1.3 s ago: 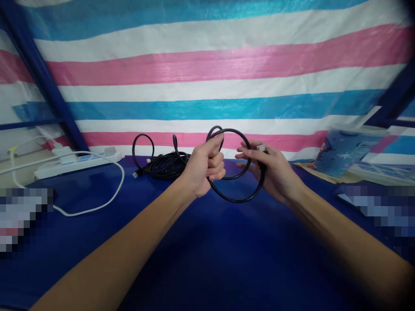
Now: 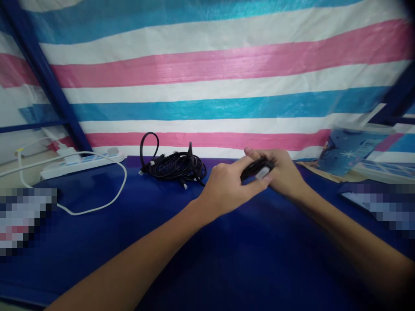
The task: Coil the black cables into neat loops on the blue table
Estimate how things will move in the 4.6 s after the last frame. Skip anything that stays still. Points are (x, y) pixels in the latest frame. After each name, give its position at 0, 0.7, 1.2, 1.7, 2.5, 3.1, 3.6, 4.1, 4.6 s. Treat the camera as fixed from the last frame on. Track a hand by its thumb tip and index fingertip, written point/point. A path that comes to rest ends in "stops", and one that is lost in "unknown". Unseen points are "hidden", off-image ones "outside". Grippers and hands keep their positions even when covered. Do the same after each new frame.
black HDMI cable: (255, 169) (249, 163) (254, 177) (286, 148) (237, 165) (240, 175) (275, 137) (237, 178) (231, 179)
left hand: (271, 175)/(261, 168) (271, 161)/(261, 162) (308, 256)/(309, 283) (236, 152)/(232, 140) (234, 159)/(230, 156) (236, 167)/(245, 169) (246, 155)/(248, 175) (239, 161)/(232, 168) (240, 169)/(236, 178)
right hand: (244, 149)/(252, 169) (240, 159)/(243, 168) (227, 169)/(220, 162) (268, 145)/(275, 147) (248, 155)/(239, 153) (240, 156)/(250, 162) (273, 139)/(276, 136) (240, 165)/(242, 173) (233, 173)/(236, 181)

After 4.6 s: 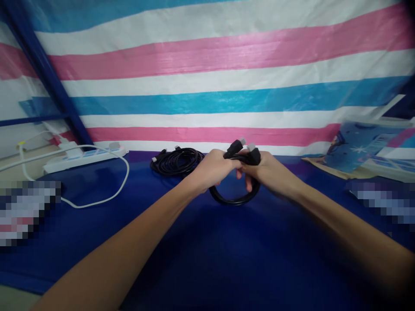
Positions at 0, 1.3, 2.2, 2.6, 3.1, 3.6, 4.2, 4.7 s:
black HDMI cable: (235, 175) (244, 160) (241, 157) (244, 161) (242, 162) (245, 153) (284, 158) (272, 165)
left hand: (245, 165)/(240, 174) (236, 143)/(239, 153) (233, 139)/(232, 149) (227, 145)/(231, 153) (225, 144)/(225, 153) (233, 145)/(236, 154) (222, 159)/(221, 157) (208, 156)/(209, 157)
right hand: (236, 169)/(239, 177) (244, 148)/(247, 156) (241, 152)/(241, 155) (248, 143)/(257, 162) (242, 146)/(251, 162) (247, 140)/(251, 161) (266, 159)/(272, 164) (256, 157)/(264, 159)

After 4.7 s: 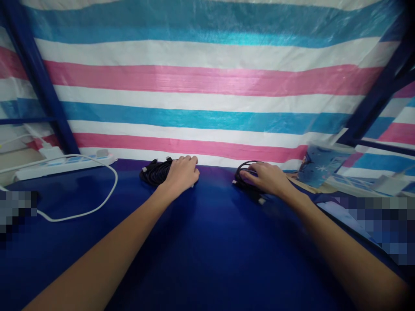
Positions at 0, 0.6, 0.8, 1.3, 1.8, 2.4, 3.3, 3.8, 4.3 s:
black HDMI cable: (165, 172) (173, 166) (178, 128) (230, 149) (230, 180) (226, 210) (239, 203) (224, 211) (219, 205)
left hand: (198, 169)/(198, 169) (184, 149)/(183, 141) (178, 118)/(170, 109) (195, 121)/(210, 128) (218, 151)/(219, 144) (225, 152)/(224, 159) (244, 175)/(245, 175) (215, 168)/(206, 177) (215, 154)/(215, 160)
right hand: (240, 171)/(247, 172) (232, 172)/(232, 177) (226, 170)/(225, 170) (244, 147)/(240, 148) (267, 139)/(263, 145) (254, 149)/(249, 152) (246, 147)/(243, 160) (241, 155)/(235, 165) (252, 163)/(250, 188)

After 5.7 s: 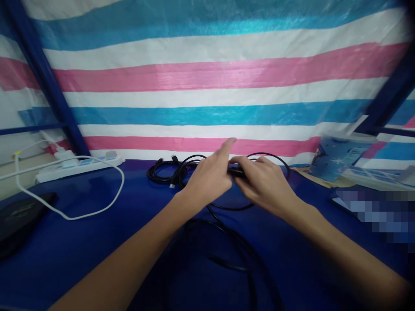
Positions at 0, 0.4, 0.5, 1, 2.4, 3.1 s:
black HDMI cable: (230, 203) (232, 188) (229, 195) (243, 189) (239, 184) (230, 198)
left hand: (224, 172)/(235, 139) (232, 152)/(230, 159) (232, 164)/(232, 169) (232, 146)/(231, 161) (229, 155)/(228, 159) (223, 170)/(228, 155)
right hand: (237, 173)/(231, 166) (244, 160)/(244, 164) (240, 167)/(235, 160) (247, 157)/(242, 154) (240, 164)/(238, 161) (238, 166)/(236, 169)

